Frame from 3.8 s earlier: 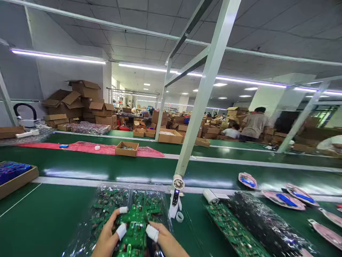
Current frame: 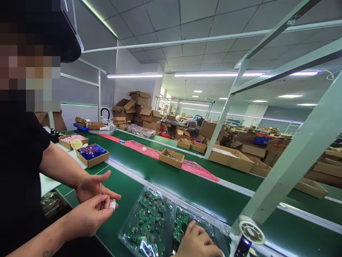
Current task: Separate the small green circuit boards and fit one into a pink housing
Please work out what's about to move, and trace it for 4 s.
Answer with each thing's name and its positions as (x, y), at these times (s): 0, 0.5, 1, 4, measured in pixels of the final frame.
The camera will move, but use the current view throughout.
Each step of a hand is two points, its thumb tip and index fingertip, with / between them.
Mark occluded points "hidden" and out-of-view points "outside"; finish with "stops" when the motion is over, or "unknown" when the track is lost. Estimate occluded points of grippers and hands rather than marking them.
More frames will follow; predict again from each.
green circuit board panel: (184, 230) (196, 242) (195, 240) hidden
left hand: (112, 193)/(117, 200) (109, 180)/(116, 188) outside unknown

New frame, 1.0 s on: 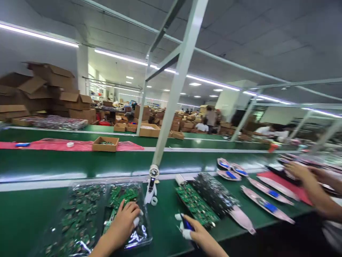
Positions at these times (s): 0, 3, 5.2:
green circuit board panel: (197, 205) (114, 224) (108, 230)
blue-handled cutting pliers: (187, 224) (137, 229) (139, 232)
right hand: (188, 235)/(180, 218) (128, 226)/(125, 219) (133, 236)/(128, 237)

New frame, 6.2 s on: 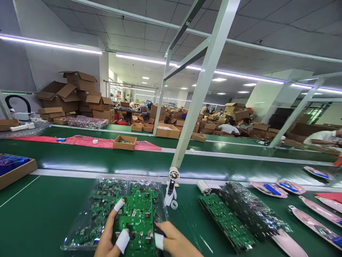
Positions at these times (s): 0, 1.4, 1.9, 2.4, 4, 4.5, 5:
green circuit board panel: (136, 224) (132, 217) (131, 217) (127, 219) (140, 213) (131, 219) (134, 222)
blue-handled cutting pliers: hidden (155, 237) (155, 237) (170, 239) (163, 208) (157, 223) (156, 225)
left hand: (124, 222)/(119, 200) (123, 213)/(113, 194) (121, 210)/(113, 193) (116, 204)/(111, 193) (108, 200)/(126, 200) (116, 220)/(112, 199) (122, 226)/(122, 203)
right hand: (149, 235)/(145, 236) (154, 245)/(145, 246) (154, 245)/(147, 244) (164, 250)/(163, 253) (155, 219)/(155, 211) (148, 224)/(146, 219) (145, 229)/(140, 222)

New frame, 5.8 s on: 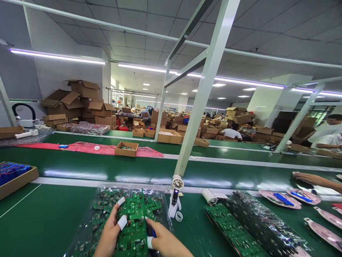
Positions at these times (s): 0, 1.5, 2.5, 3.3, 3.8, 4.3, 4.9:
green circuit board panel: (133, 227) (144, 231) hidden hidden hidden hidden hidden
blue-handled cutting pliers: (150, 231) outside (199, 235) stops
small green circuit board strip: hidden hidden (157, 219) (141, 249) (125, 240) (110, 232) (122, 208)
left hand: (126, 213)/(123, 200) (133, 212)/(139, 200) (144, 230)/(151, 208) (132, 251)/outside unknown
right hand: (143, 245)/(137, 220) outside/(211, 246) (168, 222)/(166, 224) (148, 246)/outside unknown

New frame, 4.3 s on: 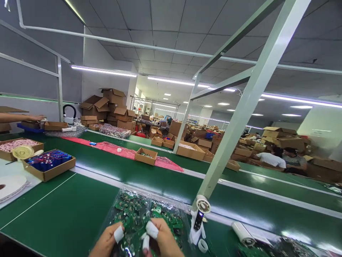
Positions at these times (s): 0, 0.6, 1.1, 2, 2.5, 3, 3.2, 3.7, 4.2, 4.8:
small green circuit board strip: (136, 233) (144, 212) hidden hidden hidden hidden hidden hidden hidden hidden
small green circuit board strip: hidden (164, 216) (171, 220) (137, 237) (134, 211) hidden hidden hidden hidden hidden
small green circuit board strip: hidden hidden hidden hidden hidden (175, 227) (190, 242) (166, 256) (129, 221) (130, 224)
left hand: (127, 223)/(123, 239) (146, 220)/(155, 210) (159, 220)/(166, 209) (129, 223)/(134, 243) (140, 217)/(146, 215) (169, 234)/(176, 219) (176, 246)/(186, 228) (163, 242)/(155, 256) unknown
right hand: (142, 215)/(141, 235) (174, 214)/(172, 216) (180, 220)/(179, 230) (149, 222)/(147, 236) (166, 199)/(167, 203) (193, 252)/outside (191, 246)/outside (174, 250)/outside (140, 206)/(139, 218) (172, 222)/(167, 215)

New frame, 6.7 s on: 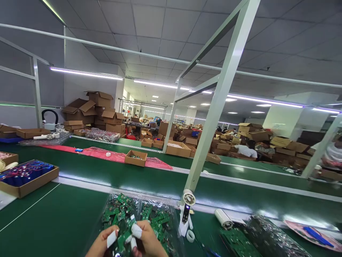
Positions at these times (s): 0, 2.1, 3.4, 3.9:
small green circuit board strip: hidden outside (116, 254) (131, 222)
left hand: (118, 225)/(118, 238) outside (114, 231)/(116, 241) (131, 219)/(138, 214)
right hand: (131, 222)/(132, 236) (157, 254)/outside (147, 229)/(145, 247) (161, 189)/(159, 196)

